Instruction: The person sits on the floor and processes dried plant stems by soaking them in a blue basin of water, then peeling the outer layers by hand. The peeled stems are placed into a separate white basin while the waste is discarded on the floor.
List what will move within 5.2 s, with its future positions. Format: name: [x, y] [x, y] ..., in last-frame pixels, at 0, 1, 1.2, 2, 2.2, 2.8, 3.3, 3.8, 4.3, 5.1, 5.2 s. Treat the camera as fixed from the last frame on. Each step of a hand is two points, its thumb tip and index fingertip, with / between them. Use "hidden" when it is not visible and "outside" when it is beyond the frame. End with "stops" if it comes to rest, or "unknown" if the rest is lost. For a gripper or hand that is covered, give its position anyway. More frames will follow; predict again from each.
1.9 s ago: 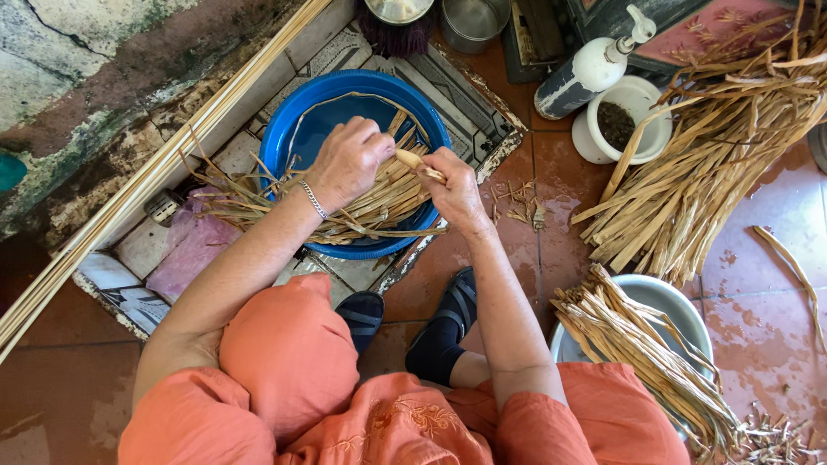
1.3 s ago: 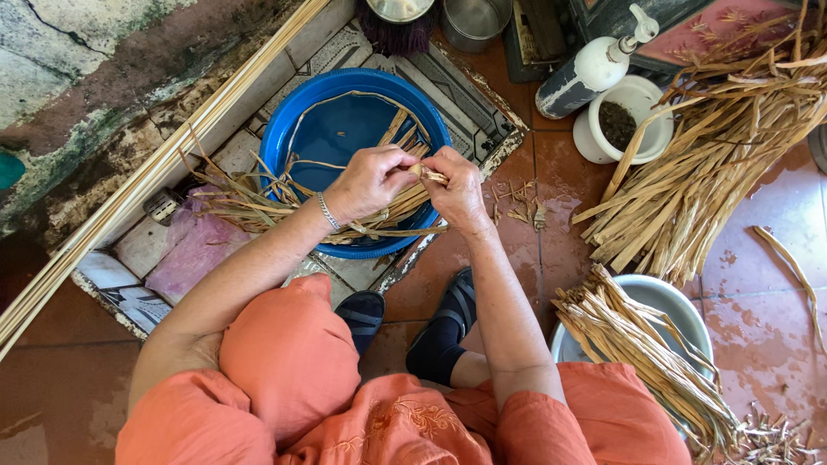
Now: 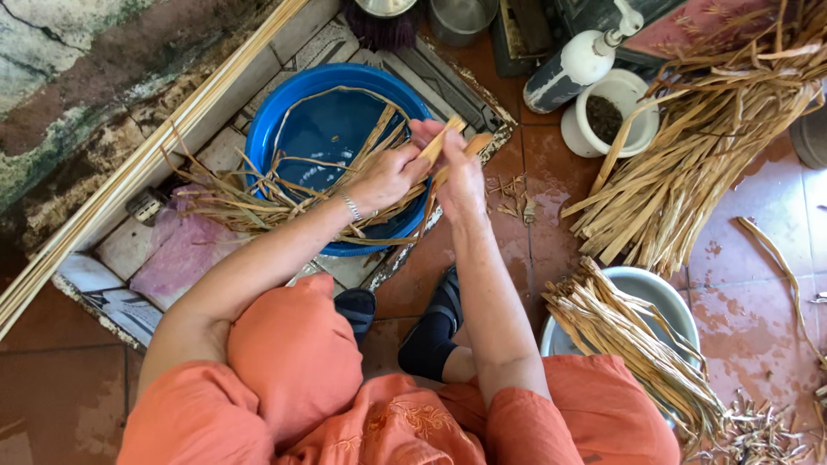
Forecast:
bundle of dried plant stems: [442, 142] [497, 163] [512, 174] [488, 178] [458, 190] [429, 169] [465, 144] [502, 118] [539, 146] [508, 144] [478, 147]
left hand: [429, 159]/[425, 167] [439, 198]/[434, 214] [435, 212]/[428, 228] [349, 152]/[353, 149] [370, 154]/[367, 145] [392, 153]/[396, 141] [466, 125]/[461, 118] [483, 130]/[469, 137] [461, 172]/[455, 189] [328, 180]/[336, 166] [354, 166]/[359, 154]
right hand: [453, 128]/[432, 124] [572, 125]/[571, 116] [607, 135]/[609, 125] [529, 125]/[524, 136] [475, 137]/[471, 143] [441, 131]/[431, 123] [481, 97]/[461, 89] [528, 87]/[520, 87] [612, 116]/[608, 107] [591, 95]/[570, 91] [531, 93]/[515, 106]

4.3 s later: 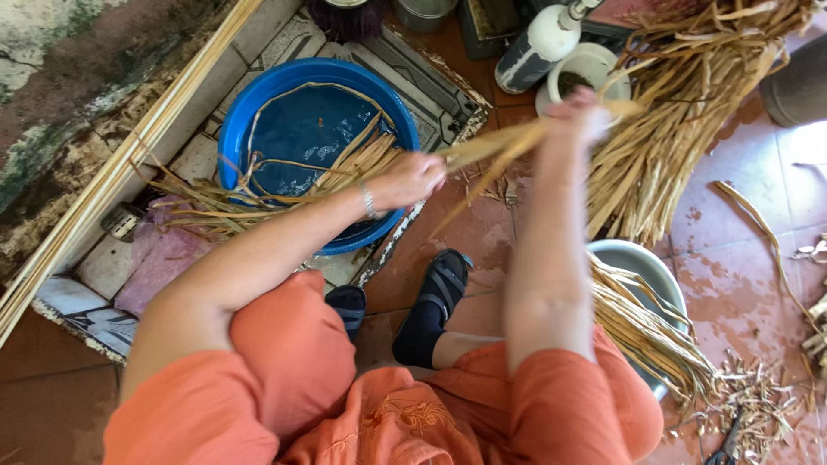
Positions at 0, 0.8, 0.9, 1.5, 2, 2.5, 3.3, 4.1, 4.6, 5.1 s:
bundle of dried plant stems: [517, 139] [485, 140] [456, 145] [411, 169] [426, 134] [472, 87] [522, 132] [421, 119] [360, 199] [367, 191]
left hand: [441, 171]/[436, 188] [309, 189]/[317, 174] [335, 172]/[339, 160] [373, 149]/[378, 142] [428, 96]/[433, 100] [451, 102]/[445, 128] [415, 174]/[411, 193] [327, 140]/[335, 128] [334, 157]/[338, 148] [351, 150]/[356, 146]
right hand: [586, 104]/[581, 96] [562, 85]/[542, 82] [503, 88]/[488, 101] [420, 118]/[413, 116] [437, 84]/[424, 83] [503, 54]/[481, 54] [606, 98]/[600, 93] [446, 78]/[451, 68] [360, 190]/[353, 180] [359, 190]/[355, 185]

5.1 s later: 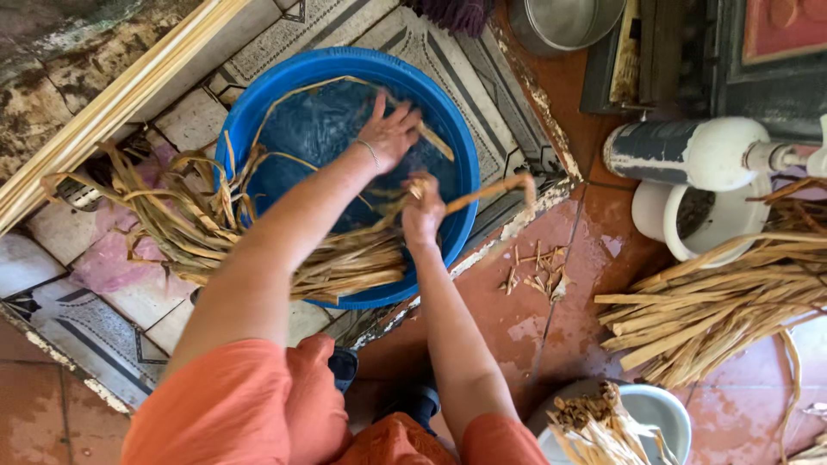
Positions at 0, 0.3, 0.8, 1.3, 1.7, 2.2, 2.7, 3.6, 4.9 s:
bundle of dried plant stems: [411, 198] [389, 215] [488, 164] [631, 170] [786, 148] [761, 160] [700, 162] [590, 166] [636, 148]
left hand: [405, 145]/[412, 138] [364, 171]/[366, 161] [427, 171]/[440, 166] [627, 150]/[614, 137] [729, 218]/[689, 223] [496, 232]/[485, 228] [372, 196]/[380, 174] [536, 158]/[541, 139] [583, 213]/[573, 242]
right hand: [402, 195]/[398, 185] [392, 219]/[390, 210] [492, 123]/[478, 120] [717, 89]/[683, 80] outside outside unknown

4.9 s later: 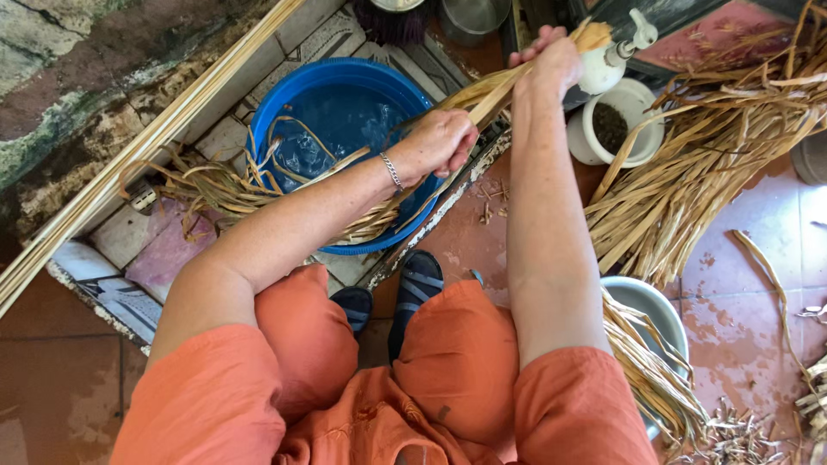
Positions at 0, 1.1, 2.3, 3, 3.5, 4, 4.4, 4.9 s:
bundle of dried plant stems: [498, 88] [577, 154] [474, 108] [461, 77] [505, 73] [466, 92] stops
single dried plant stem: hidden [337, 166] [358, 146] [440, 44] [430, 50] [395, 51] [401, 62] [412, 88]
left hand: [467, 121]/[468, 144] [415, 202]/[403, 222] [348, 159]/[352, 148] [438, 55]/[441, 72] [402, 68]/[405, 59] [382, 47]/[384, 36] [394, 72]/[399, 74] [409, 94]/[405, 97]
right hand: [555, 38]/[549, 33] [701, 140]/[695, 136] [488, 63]/[481, 64] [453, 27]/[446, 21] [499, 26]/[506, 10] [441, 92]/[438, 90] [438, 85]/[437, 82] [437, 80]/[439, 80]

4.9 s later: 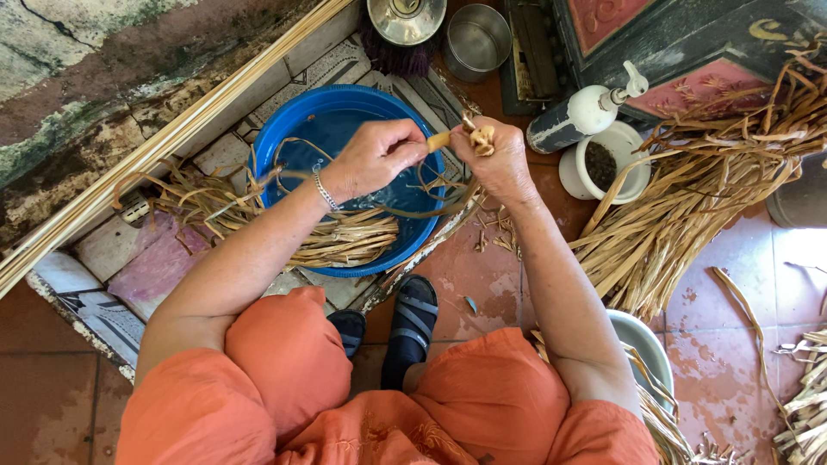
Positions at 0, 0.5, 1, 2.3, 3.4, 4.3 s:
bundle of dried plant stems: [478, 149] [468, 151] [482, 148] [514, 134] [598, 197] [498, 152]
single dried plant stem: [429, 145] [437, 150] [433, 120] [480, 160] [498, 219] hidden
left hand: [425, 149]/[420, 151] [436, 158]/[441, 144] [424, 131]/[425, 121] [464, 174]/[460, 192] [406, 229]/[393, 241] [354, 182]/[356, 181]
right hand: [452, 137]/[454, 137] [447, 144]/[458, 144] [458, 122]/[461, 103] [567, 95]/[555, 96] [714, 190]/[708, 187] [520, 106]/[514, 106]

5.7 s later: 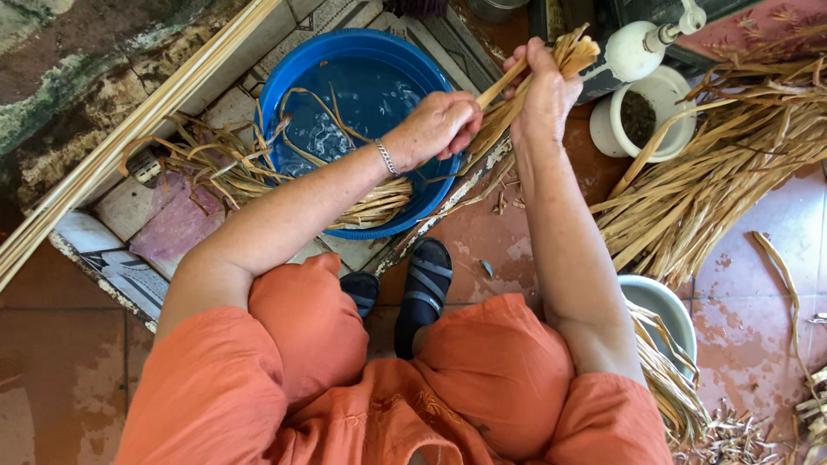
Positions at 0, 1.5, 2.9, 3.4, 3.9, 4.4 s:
bundle of dried plant stems: [510, 103] [571, 157] [519, 125] [499, 124] [483, 128] [484, 128]
single dried plant stem: hidden hidden [398, 98] [424, 115] [416, 118] [421, 101]
left hand: [470, 109]/[470, 129] [440, 193]/[431, 211] [390, 112]/[395, 107] [415, 128]/[436, 84] [402, 120]/[406, 114] [410, 105]/[407, 94]
right hand: [528, 44]/[526, 49] [668, 150]/[668, 144] [512, 77]/[519, 66] [465, 126]/[456, 112] [457, 122]/[458, 116] [451, 128]/[450, 119]

